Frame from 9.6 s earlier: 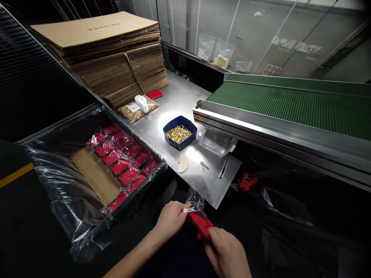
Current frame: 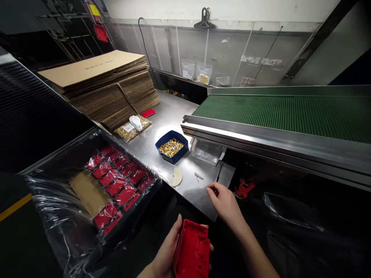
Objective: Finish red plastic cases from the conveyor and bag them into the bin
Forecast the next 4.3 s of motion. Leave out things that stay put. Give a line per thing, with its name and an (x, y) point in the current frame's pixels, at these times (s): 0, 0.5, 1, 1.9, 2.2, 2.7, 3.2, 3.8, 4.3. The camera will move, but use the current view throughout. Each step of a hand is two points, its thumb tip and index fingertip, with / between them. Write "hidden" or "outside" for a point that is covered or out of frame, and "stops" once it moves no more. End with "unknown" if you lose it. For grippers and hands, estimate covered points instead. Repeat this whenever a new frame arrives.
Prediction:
red and black plastic case: (193, 250) (192, 257) (201, 266) (209, 275) (208, 275) (208, 276) (185, 253) (186, 264) (191, 275)
small metal clippers: (199, 176) (206, 186) (206, 242) (212, 246) (211, 243) (211, 241) (212, 204) (199, 237) (195, 243)
left hand: (183, 215)/(208, 229) (179, 221)/(205, 233) (193, 230)/(212, 232) (200, 229)/(221, 239) (202, 230)/(224, 250) (204, 229)/(225, 255) (181, 219)/(196, 222) (179, 224)/(198, 231) (186, 231)/(207, 248)
right hand: (208, 186)/(207, 190) (205, 191)/(206, 191) (212, 255)/(206, 241) (225, 262)/(216, 244) (221, 257)/(213, 240) (221, 253)/(213, 236) (210, 203)/(210, 203) (200, 236)/(195, 225) (201, 248)/(190, 234)

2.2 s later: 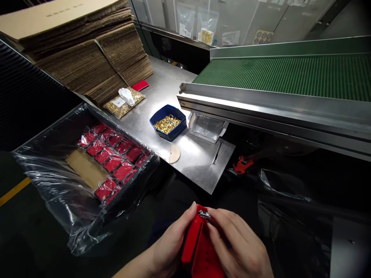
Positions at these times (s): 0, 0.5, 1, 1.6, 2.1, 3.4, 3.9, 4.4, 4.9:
red and black plastic case: (201, 244) (201, 244) (179, 223) (179, 234) (184, 242) (184, 230) (190, 232) (191, 237) (190, 229)
small metal clippers: (205, 215) (205, 212) (208, 179) (192, 208) (187, 213) hidden hidden (200, 232) (187, 238)
left hand: (197, 204)/(219, 222) (198, 203)/(219, 226) (176, 194)/(191, 196) (173, 198)/(193, 204) (180, 205)/(202, 219) (159, 229)/(185, 204) (167, 231)/(189, 203) (169, 226)/(189, 200) (170, 228)/(191, 203)
right hand: (215, 228)/(208, 214) (215, 224)/(207, 210) (206, 179)/(206, 178) (195, 209)/(189, 200) (195, 220)/(184, 208) unknown

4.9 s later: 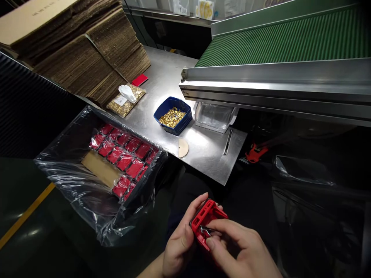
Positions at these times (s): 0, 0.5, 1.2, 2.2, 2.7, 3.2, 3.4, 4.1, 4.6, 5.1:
red and black plastic case: (209, 223) (202, 224) (194, 213) (228, 214) (224, 215) (223, 208) (220, 206) (216, 205) (200, 214) (185, 234)
small metal clippers: (206, 232) (226, 198) (209, 139) stops
left hand: (188, 223)/(206, 196) (183, 201)/(198, 192) (192, 213)/(188, 191) (225, 238)/(222, 185) (213, 190)/(223, 197) (230, 224)/(222, 199) (227, 224)/(220, 198) (208, 204)/(213, 186) (188, 185)/(207, 181) (174, 211)/(193, 200)
right hand: (208, 239)/(202, 234) (226, 201)/(223, 198) (209, 195)/(203, 196) (237, 223)/(222, 205) (226, 220)/(217, 210) (232, 206)/(217, 199) (227, 212)/(213, 206) unknown

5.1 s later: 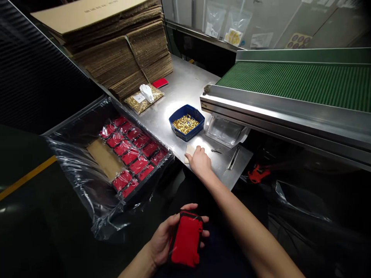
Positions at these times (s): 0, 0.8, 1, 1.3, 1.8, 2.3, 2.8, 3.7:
red and black plastic case: (187, 239) (189, 234) (190, 237) (190, 234) (190, 235) (188, 236) (188, 238) (176, 224)
beige half-round pad: (190, 152) (199, 230) (191, 241) (198, 226) (198, 226) (195, 227) (197, 227) (197, 154)
left hand: (180, 214)/(197, 207) (187, 206)/(201, 211) (188, 206)/(202, 211) (187, 206)/(202, 211) (187, 205)/(201, 211) (186, 207)/(199, 213) (186, 208)/(200, 214) (170, 200)/(186, 202)
right hand: (189, 155)/(195, 151) (206, 245)/(203, 247) (206, 248)/(203, 249) (208, 246)/(205, 247) (201, 242)/(204, 247) (199, 245)/(202, 251) (199, 242)/(203, 248) (231, 163)/(230, 159)

